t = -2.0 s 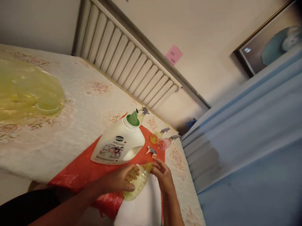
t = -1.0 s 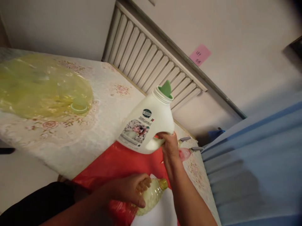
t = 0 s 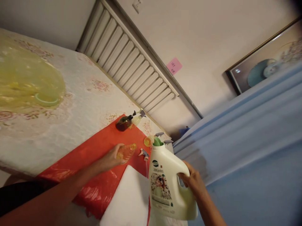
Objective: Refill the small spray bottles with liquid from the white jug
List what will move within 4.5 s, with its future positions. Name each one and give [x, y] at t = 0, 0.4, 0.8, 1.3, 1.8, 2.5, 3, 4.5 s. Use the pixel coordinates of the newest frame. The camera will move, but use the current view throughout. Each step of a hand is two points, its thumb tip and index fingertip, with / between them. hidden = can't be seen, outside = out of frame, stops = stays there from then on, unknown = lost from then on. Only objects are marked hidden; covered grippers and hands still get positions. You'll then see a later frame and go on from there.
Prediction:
white detergent jug with green spout: [169, 185] [166, 190] [164, 188] [164, 187] [165, 185] [166, 185] [167, 185] [169, 184]
right hand: [179, 173]/[176, 163] [175, 179]/[169, 166] [172, 179]/[164, 167] [172, 176]/[164, 168] [172, 174]/[164, 166] [171, 171]/[164, 162] [171, 170]/[164, 162] [173, 169]/[167, 163]

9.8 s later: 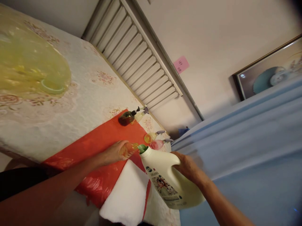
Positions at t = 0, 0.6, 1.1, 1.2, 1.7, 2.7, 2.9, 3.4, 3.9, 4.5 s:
white detergent jug with green spout: [170, 179] [170, 179] [170, 179] [170, 179] [165, 181] [141, 132] [131, 129] [129, 129] stops
clear yellow spray bottle: [128, 150] [127, 150] [128, 150] [128, 150] [127, 150] [125, 162] stops
grey trigger spray head with tube: hidden hidden hidden hidden hidden hidden hidden [145, 149] [144, 150] [176, 150]
right hand: [176, 165]/[169, 158] [176, 165]/[169, 158] [177, 165]/[168, 158] [177, 165]/[169, 158] [172, 170]/[166, 164] [149, 138]/[151, 135] [140, 136]/[142, 132] [151, 146]/[151, 145] [146, 150]/[147, 149] [168, 148]/[169, 145]

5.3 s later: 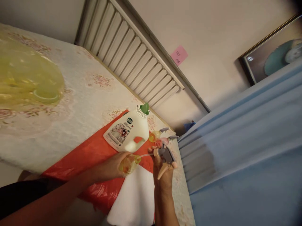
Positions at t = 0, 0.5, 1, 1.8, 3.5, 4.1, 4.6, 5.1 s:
grey trigger spray head with tube: [165, 156] [145, 160] [143, 159] [140, 158] [144, 155] [145, 156] [146, 156] [146, 158]
right hand: [154, 153]/[158, 145] [138, 161]/[138, 157] [138, 162]/[139, 160] [137, 162]/[138, 155] [136, 159]/[137, 156] [136, 160]/[137, 154] [137, 161]/[136, 157] [130, 164]/[134, 158]

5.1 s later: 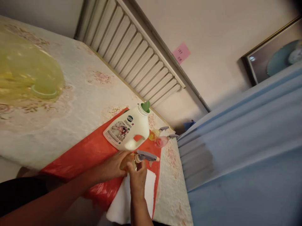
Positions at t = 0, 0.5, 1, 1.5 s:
clear yellow spray bottle: [128, 162] [132, 161] [161, 150] [161, 150]
grey trigger spray head with tube: [146, 156] [157, 156] [177, 147] [174, 147]
right hand: [130, 162]/[134, 156] [136, 161]/[140, 155] [164, 146]/[166, 147] [162, 147]/[166, 148]

